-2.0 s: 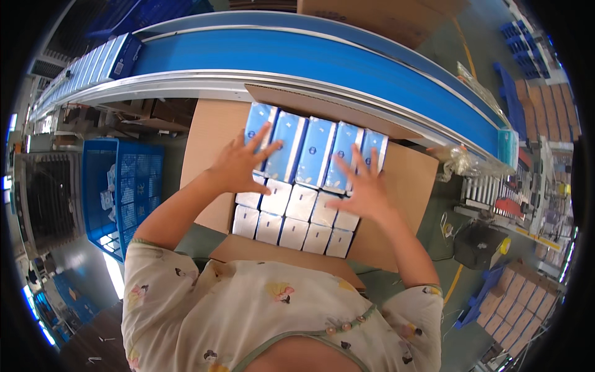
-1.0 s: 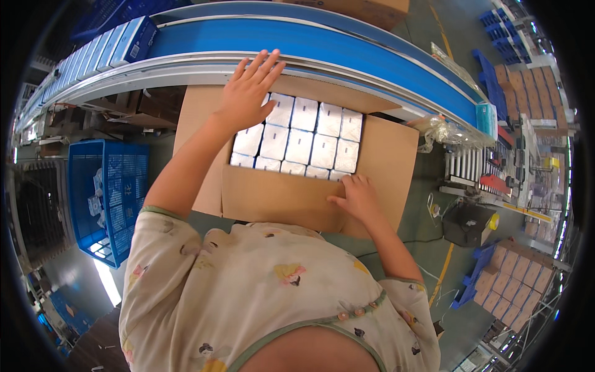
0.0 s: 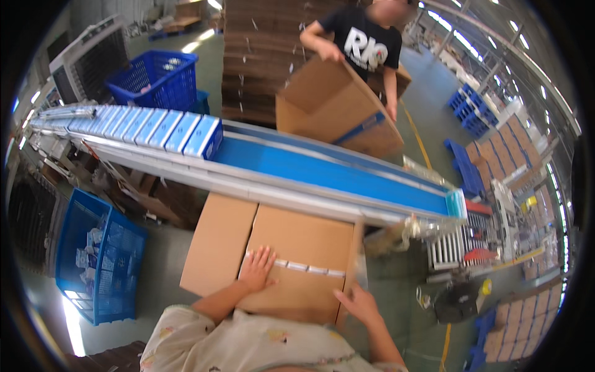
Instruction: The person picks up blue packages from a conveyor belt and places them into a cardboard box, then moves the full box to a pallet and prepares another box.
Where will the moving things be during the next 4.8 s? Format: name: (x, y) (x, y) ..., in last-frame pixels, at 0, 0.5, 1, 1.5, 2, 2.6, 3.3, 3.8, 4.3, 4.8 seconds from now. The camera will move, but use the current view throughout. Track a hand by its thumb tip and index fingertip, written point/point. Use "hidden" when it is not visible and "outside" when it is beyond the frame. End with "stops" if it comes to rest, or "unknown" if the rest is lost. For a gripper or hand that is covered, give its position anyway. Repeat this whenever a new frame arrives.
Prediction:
filled cardboard box: (296, 267) (276, 263) (290, 269) (296, 264) (297, 268) (314, 278) (320, 281) (299, 280) (301, 274) (348, 327)
left hand: (277, 283)/(273, 255) (204, 241)/(183, 226) (247, 302)/(246, 267) (282, 294)/(287, 271) (257, 277)/(243, 257) (302, 312)/(304, 306) (297, 245)/(286, 249) (281, 237)/(273, 239) (277, 229)/(267, 236) (365, 273)/(350, 275)
right hand: (340, 295)/(351, 281) (292, 290)/(306, 272) (292, 295)/(303, 276) (296, 275)/(311, 262) (300, 273)/(315, 259) (318, 280)/(322, 262) (325, 286)/(329, 271) (341, 308)/(332, 303) (351, 304)/(342, 296) (395, 358)/(387, 351)

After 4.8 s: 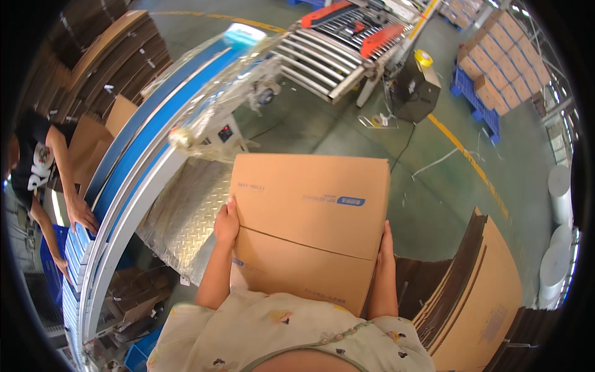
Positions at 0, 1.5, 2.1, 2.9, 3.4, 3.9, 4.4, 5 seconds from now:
filled cardboard box: (307, 237) (322, 34) (325, 26) (343, 14) (361, 14) stops
left hand: (230, 201)/(232, 211) (288, 46)/(282, 54) (316, 31)/(299, 34) (328, 147)/(327, 151) (319, 85)/(319, 88) (405, 100)/(401, 103) (421, 102)/(418, 102) (454, 71)/(451, 73)
right hand: (386, 221)/(372, 219) (340, 23)/(334, 21) (342, 17)/(337, 11) (340, 29)/(331, 24) (415, 105)/(415, 108) (442, 167)/(440, 169) (471, 159)/(469, 161) (486, 111)/(486, 113)

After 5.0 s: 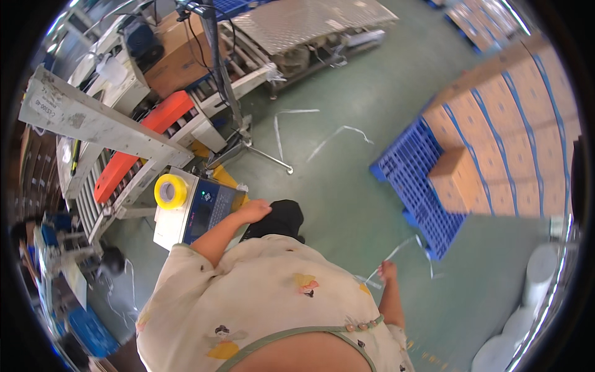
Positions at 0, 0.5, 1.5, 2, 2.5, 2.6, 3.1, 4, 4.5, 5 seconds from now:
filled cardboard box: (179, 56) (179, 56) (226, 46) (269, 31) (383, 54) (401, 72) (437, 129) (444, 146) (444, 146) hidden
left hand: (272, 208)/(271, 207) (293, 94)/(288, 94) (212, 68)/(217, 65) (212, 25)/(216, 25) (369, 4)/(367, 10) (392, 23)/(392, 29) (434, 94)/(431, 95) (412, 100)/(409, 98) (428, 166)/(426, 163) (366, 289)/(370, 284)
right hand: (383, 267)/(380, 271) (391, 147)/(390, 150) outside/(271, 5) outside/(309, 2) (421, 86)/(417, 84) (433, 111)/(427, 109) (445, 166)/(441, 172) (369, 112)/(357, 112) (344, 165)/(339, 169) (258, 183)/(257, 179)

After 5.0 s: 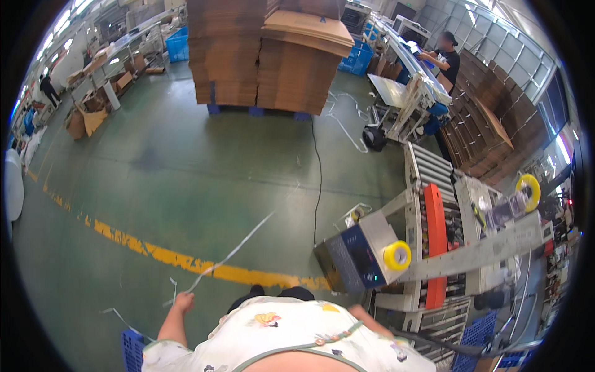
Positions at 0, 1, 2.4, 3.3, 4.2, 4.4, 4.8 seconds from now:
second cardboard box: (310, 25) (310, 25) (351, 10) (393, 36) (396, 37) (396, 43) (400, 55)
left hand: (193, 293)/(193, 299) (336, 51)/(335, 51) (373, 4)/outside (396, 39)/(399, 38) (398, 40)/(401, 42) (395, 37)/(401, 39) (398, 57)/(404, 60)
right hand: (348, 311)/(350, 312) (367, 134)/(367, 136) (386, 5)/(385, 4) (399, 41)/(402, 41) (404, 41)/(405, 43) (399, 46)/(401, 48) (398, 39)/(397, 42)

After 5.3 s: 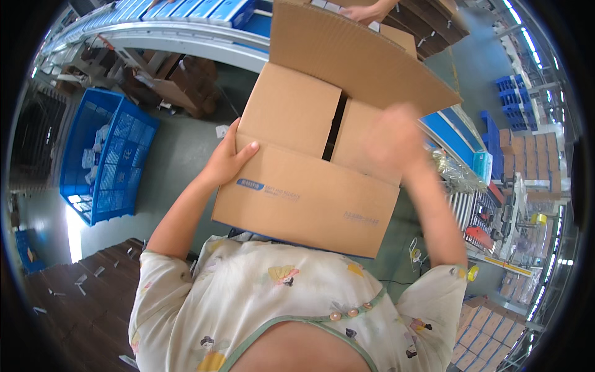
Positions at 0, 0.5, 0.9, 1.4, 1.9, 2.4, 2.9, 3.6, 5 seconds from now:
second cardboard box: (321, 163) (323, 163) (323, 161) (324, 162) (323, 159) (334, 177) (309, 157) (276, 145) (295, 174)
left hand: (259, 144)/(241, 120) (266, 135)/(258, 116) (265, 132)/(260, 114) (265, 129)/(264, 112) (268, 139)/(269, 118) (264, 174)/(261, 181) (189, 176)/(197, 164) (267, 315)/(294, 294) (209, 148)/(203, 131)
right hand: (376, 132)/(389, 130) (379, 170)/(393, 149) (379, 169)/(394, 149) (377, 168)/(393, 148) (383, 174)/(396, 152) (407, 187)/(418, 168) (420, 189)/(411, 181) (333, 201)/(321, 195) (388, 219)/(392, 215)

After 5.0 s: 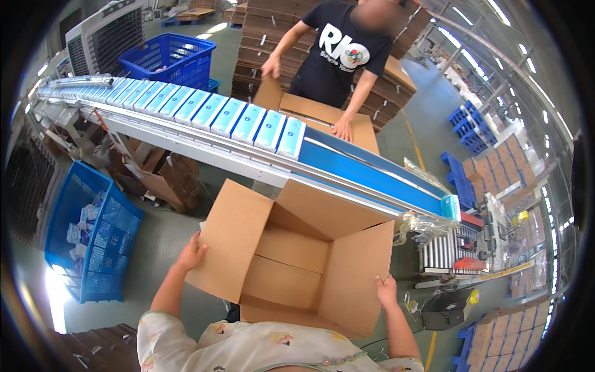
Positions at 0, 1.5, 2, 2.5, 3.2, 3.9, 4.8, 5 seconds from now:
second cardboard box: (293, 260) (283, 246) stops
row of five blue tissue packs: (249, 124) (315, 137) (338, 124) (279, 292) (269, 289) stops
row of five blue tissue packs: (160, 97) (160, 97) (160, 97) (160, 97) (160, 97) (260, 136) (310, 216) (282, 260)
left hand: (213, 246)/(203, 230) (280, 137)/(256, 120) (306, 129)/(277, 104) (261, 276)/(241, 269) (224, 130)/(221, 124) (233, 124)/(215, 107) (268, 213)/(249, 174) (260, 252)/(244, 235)
right hand: (377, 278)/(379, 274) (356, 176)/(370, 165) (375, 158)/(385, 150) (309, 289)/(316, 294) (300, 278)/(297, 270) (343, 178)/(344, 166) (346, 236)/(364, 221) (305, 270)/(324, 265)

